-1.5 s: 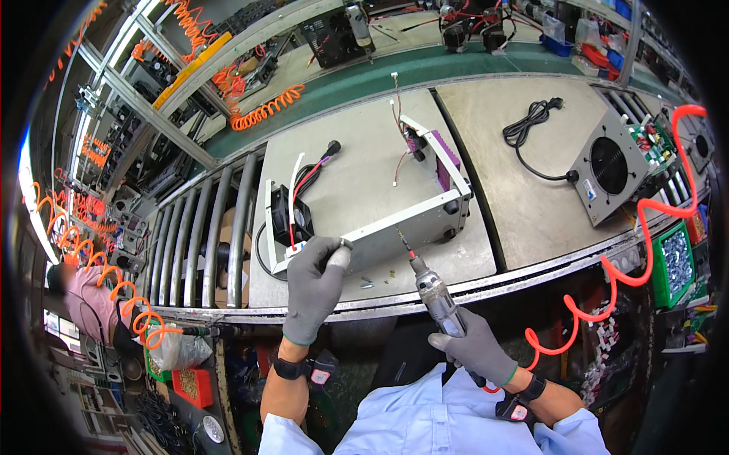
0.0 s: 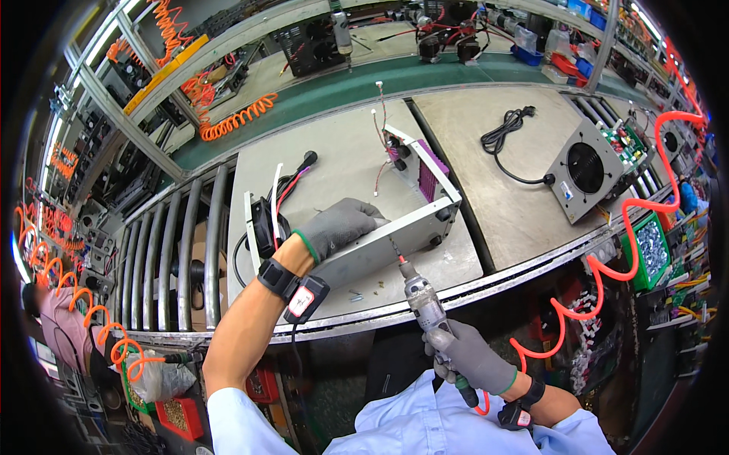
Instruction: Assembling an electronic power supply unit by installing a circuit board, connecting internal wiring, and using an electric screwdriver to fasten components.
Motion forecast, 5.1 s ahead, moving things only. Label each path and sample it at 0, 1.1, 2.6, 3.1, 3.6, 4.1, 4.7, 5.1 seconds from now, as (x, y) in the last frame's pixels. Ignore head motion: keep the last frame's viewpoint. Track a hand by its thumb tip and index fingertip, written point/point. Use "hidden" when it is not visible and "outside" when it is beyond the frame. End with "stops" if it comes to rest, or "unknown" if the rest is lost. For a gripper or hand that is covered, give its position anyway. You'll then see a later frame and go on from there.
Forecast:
silver pneumatic screwdriver with red coiled hose: (427, 309) (445, 333) (403, 341) (374, 336) (359, 338) (358, 338) (362, 338) (368, 336)
grey metal chassis with fan, wires and purple panel: (362, 233) (355, 246) (355, 246) (355, 246) (357, 247) (358, 245) stops
left hand: (382, 229)/(385, 231) (376, 288)/(370, 287) (357, 306)/(358, 296) (299, 241)/(301, 243) (321, 250)/(321, 254) (326, 246)/(325, 248) (323, 250)/(321, 255) (320, 247)/(320, 251)
right hand: (430, 333)/(431, 349) (444, 362)/(451, 355) (403, 369)/(410, 363) (374, 364)/(384, 366) (358, 367)/(360, 370) (357, 364)/(354, 369) (361, 359)/(368, 373) (370, 364)/(377, 370)

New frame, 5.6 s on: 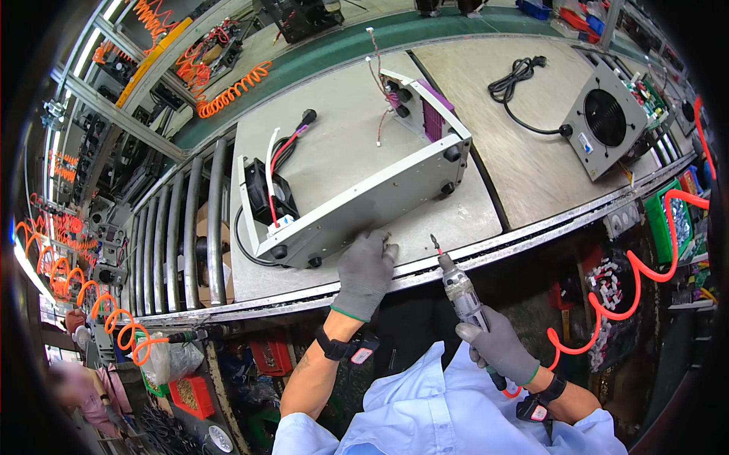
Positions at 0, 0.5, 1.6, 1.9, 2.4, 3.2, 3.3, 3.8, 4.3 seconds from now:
silver pneumatic screwdriver with red coiled hose: (465, 301) (439, 312) (445, 296) (451, 276) (442, 270) (440, 283) (440, 283) (438, 282) (436, 288)
grey metal chassis with fan, wires and purple panel: (362, 202) (362, 202) (362, 202) (362, 202) (362, 202) (381, 209) (381, 209) (380, 210) (362, 199)
left hand: (393, 247)/(387, 240) (382, 242)/(387, 248) (362, 262)/(358, 257) (358, 257)/(360, 249) (359, 140)/(357, 150) (396, 205)/(398, 208) (396, 204)/(398, 209) (394, 210)/(385, 210) (381, 152)/(373, 163)
right hand: (459, 329)/(466, 328) (438, 344)/(445, 330) (441, 326)/(450, 325) (448, 302)/(455, 305) (440, 299)/(447, 302) (435, 309)/(439, 304) (435, 309)/(439, 303) (432, 306)/(439, 302) (437, 314)/(442, 316)

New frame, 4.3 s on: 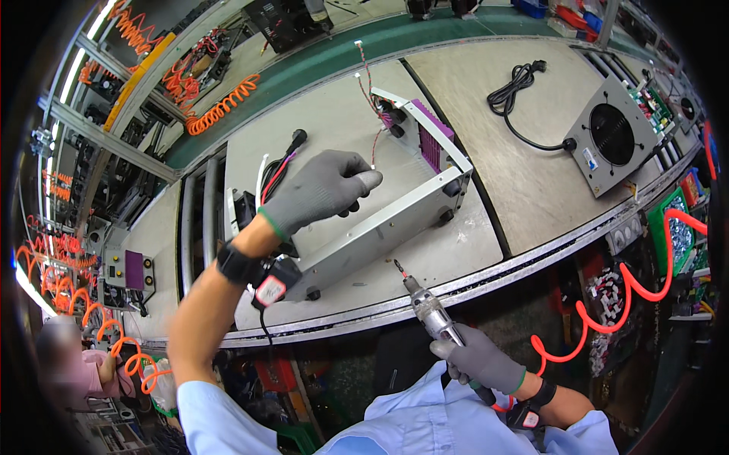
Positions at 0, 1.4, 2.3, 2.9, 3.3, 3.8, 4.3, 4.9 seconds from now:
silver pneumatic screwdriver with red coiled hose: (435, 318) (424, 365) (392, 333) (384, 335) (377, 337) (372, 339) (400, 344) (605, 295)
grey metal chassis with fan, wires and purple panel: (362, 233) (362, 233) (362, 233) (362, 232) (357, 237) (353, 238) (349, 232) (349, 223)
left hand: (375, 184)/(367, 194) (360, 324)/(366, 325) (303, 296)/(308, 294) (338, 256)/(332, 257) (338, 256)/(333, 254) (334, 256)/(329, 251) (328, 219)/(314, 229) (310, 252)/(291, 244)
right hand: (436, 346)/(442, 345) (435, 400)/(443, 376) (392, 361)/(400, 356) (380, 362)/(390, 358) (375, 361)/(382, 361) (368, 361)/(374, 363) (408, 379)/(411, 363) (594, 305)/(613, 304)

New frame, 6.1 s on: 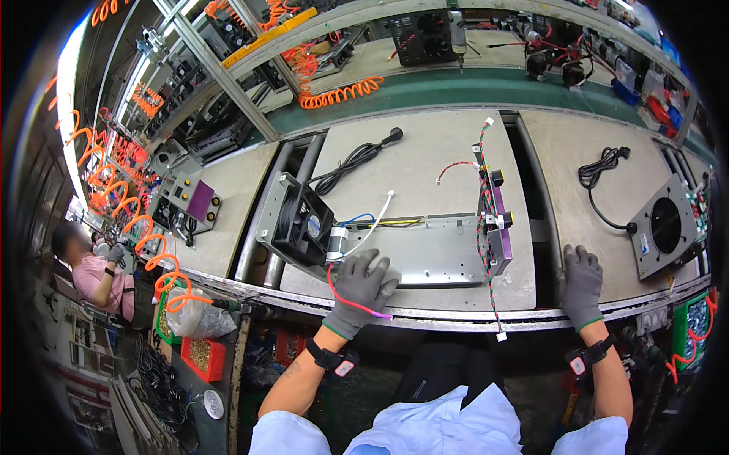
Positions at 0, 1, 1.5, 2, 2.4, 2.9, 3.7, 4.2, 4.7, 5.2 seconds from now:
grey metal chassis with fan, wires and purple panel: (399, 245) (396, 258) (434, 255) stops
green circuit board with blue capacitors: hidden hidden hidden hidden hidden hidden (311, 301) (331, 296) (300, 343) (472, 317)
green circuit board with blue capacitors: hidden hidden hidden hidden hidden hidden (318, 358) (330, 341) (286, 403) (205, 431)
beige pallet board: (604, 205) hidden hidden hidden hidden (670, 204) stops
left hand: (396, 285)/(390, 259) (345, 346)/(343, 343) outside/(252, 454) outside outside outside (331, 368)/(330, 347) (345, 346)/(343, 338) (305, 409)/(280, 410) (212, 437)/(193, 427)
right hand: (564, 273)/(571, 246) (454, 311)/(449, 297) (440, 270)/(439, 263) (489, 241)/(490, 232) (478, 264)/(481, 259) (469, 281)/(471, 274) (323, 318)/(300, 281) (332, 306)/(315, 281) (316, 296)/(304, 294) (514, 276)/(490, 268)

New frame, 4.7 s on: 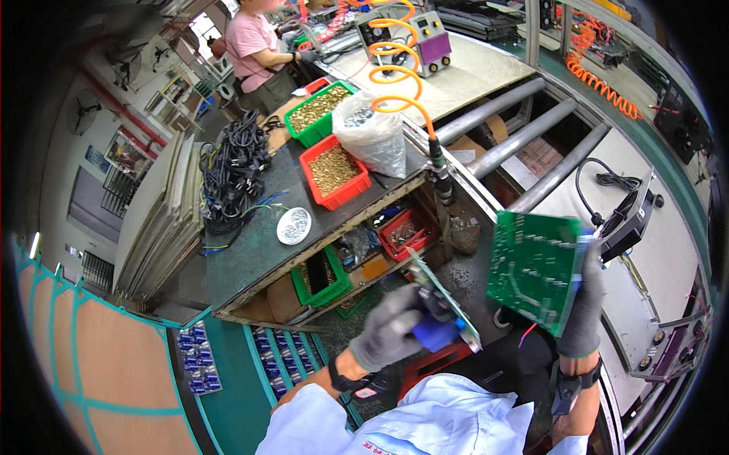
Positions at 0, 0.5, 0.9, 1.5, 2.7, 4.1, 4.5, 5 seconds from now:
green circuit board with blue capacitors: (535, 271) (615, 362) (643, 300) (629, 284) (632, 294) stops
green circuit board with blue capacitors: (441, 309) (251, 244) stops
pneumatic screwdriver with green collar and orange hose: hidden hidden hidden hidden hidden hidden (663, 356) (656, 371)
left hand: (438, 325)/(425, 312) (251, 255)/(240, 231) (481, 291)/(491, 279) (585, 311)/(590, 300) (586, 309)/(588, 300) (528, 313)/(537, 301) (316, 219)/(286, 204) (322, 229)/(297, 211)
right hand: (597, 251)/(565, 231) (656, 362)/(647, 342) (637, 295)/(657, 289) (622, 277)/(641, 271) (657, 212)/(664, 217) (705, 267)/(711, 250) (643, 348)/(655, 336) (641, 356)/(650, 351)

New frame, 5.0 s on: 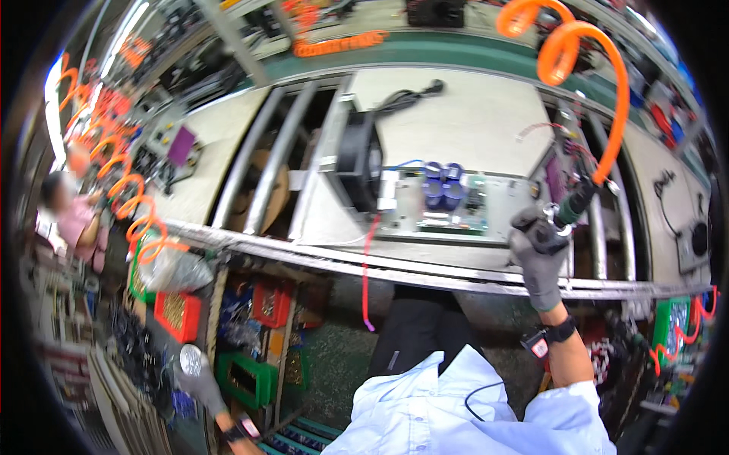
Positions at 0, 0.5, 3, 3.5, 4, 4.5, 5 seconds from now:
pneumatic screwdriver with green collar and orange hose: (555, 225) (548, 232) (526, 234) (507, 228) (560, 187) (544, 177) (534, 169)
small white dish of screws: (191, 361) (451, 291) (461, 278) stops
left hand: (200, 356)/(178, 358) (455, 310)/(437, 264) (471, 296)/(461, 257) (471, 297)/(463, 260) (472, 297)/(455, 256) (472, 297)/(458, 256) (470, 295)/(463, 258)
right hand: (515, 234)/(523, 221) (514, 230)/(524, 225) (474, 234)/(486, 214) (459, 233)/(468, 213) (511, 189)/(520, 169) (501, 183)/(508, 172) (498, 181)/(504, 169)

